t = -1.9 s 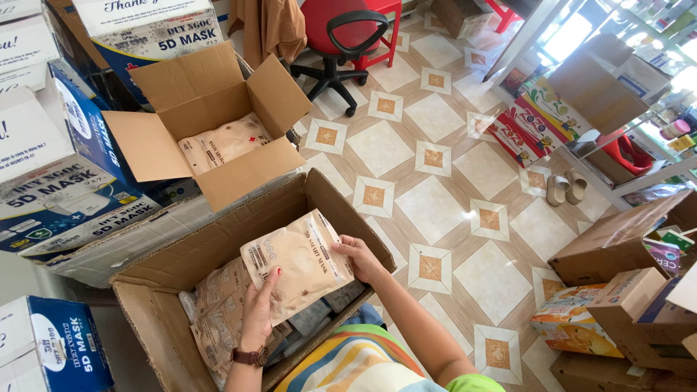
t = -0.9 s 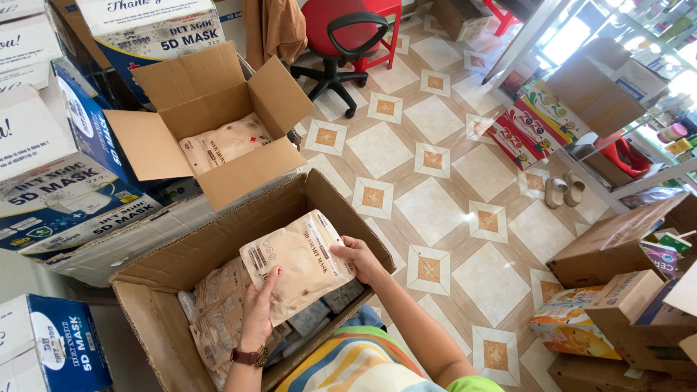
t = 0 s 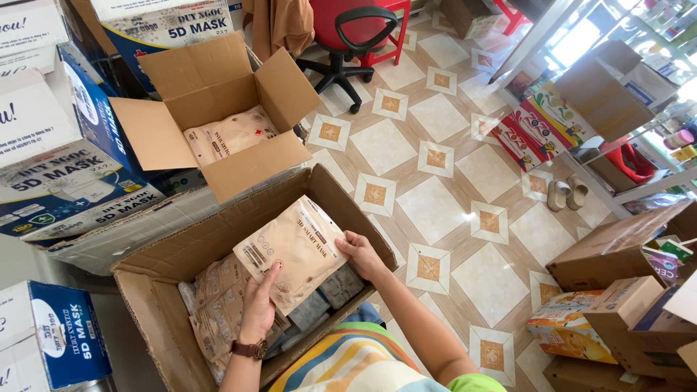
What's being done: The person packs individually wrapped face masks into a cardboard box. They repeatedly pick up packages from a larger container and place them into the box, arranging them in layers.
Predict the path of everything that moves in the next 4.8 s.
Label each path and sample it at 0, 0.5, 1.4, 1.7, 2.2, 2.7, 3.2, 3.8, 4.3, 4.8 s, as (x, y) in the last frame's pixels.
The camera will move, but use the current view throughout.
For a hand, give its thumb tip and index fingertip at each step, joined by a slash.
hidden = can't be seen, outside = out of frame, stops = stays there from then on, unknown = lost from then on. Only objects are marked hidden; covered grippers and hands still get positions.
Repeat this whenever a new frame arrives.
beige face mask packet: (292, 253) (295, 253) (289, 248) (289, 248) (287, 249) (289, 251) (308, 248) (320, 263) (304, 253) (291, 257)
left hand: (275, 269)/(278, 260) (277, 270)/(281, 260) (270, 270)/(274, 257) (271, 269)/(275, 256) (269, 270)/(270, 254) (272, 273)/(273, 256) (286, 275)/(294, 260) (274, 268)/(280, 253) (250, 261)/(268, 254) (261, 267)/(273, 256)
right hand: (338, 239)/(336, 244) (345, 232)/(339, 234) (347, 234)/(328, 241) (345, 234)/(328, 240) (392, 225)/(372, 227) (345, 260)/(344, 253) (338, 247)/(333, 246) (346, 250)/(340, 247) (376, 223)/(345, 229) (341, 244)/(336, 210)

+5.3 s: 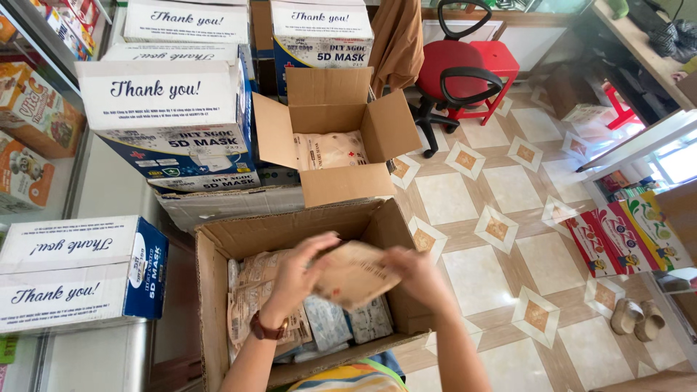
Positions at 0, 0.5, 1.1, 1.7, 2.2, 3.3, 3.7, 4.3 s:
beige face mask packet: (353, 274) (368, 121) (331, 139) (332, 146) stops
beige face mask packet: (261, 314) (261, 314) (261, 314) (261, 314) (271, 305) (348, 280) stops
left hand: (330, 258)/(335, 243) (300, 263)/(304, 250) (288, 263)/(293, 253) (269, 257)/(267, 251) (283, 318)/(285, 293) (311, 270)/(319, 253) (320, 276)/(328, 259) (335, 282)/(340, 277)
right hand: (389, 264)/(385, 260) (400, 127)/(395, 125) (351, 134)/(352, 126) (391, 170)/(387, 162) (388, 276)/(381, 271) (378, 279)/(381, 264) (377, 285)/(373, 279) (382, 282)/(375, 277)

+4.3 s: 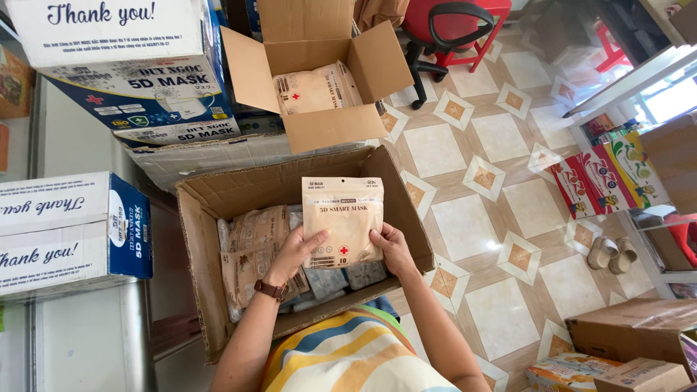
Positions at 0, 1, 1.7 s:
beige face mask packet: (342, 221) (338, 209) (328, 196)

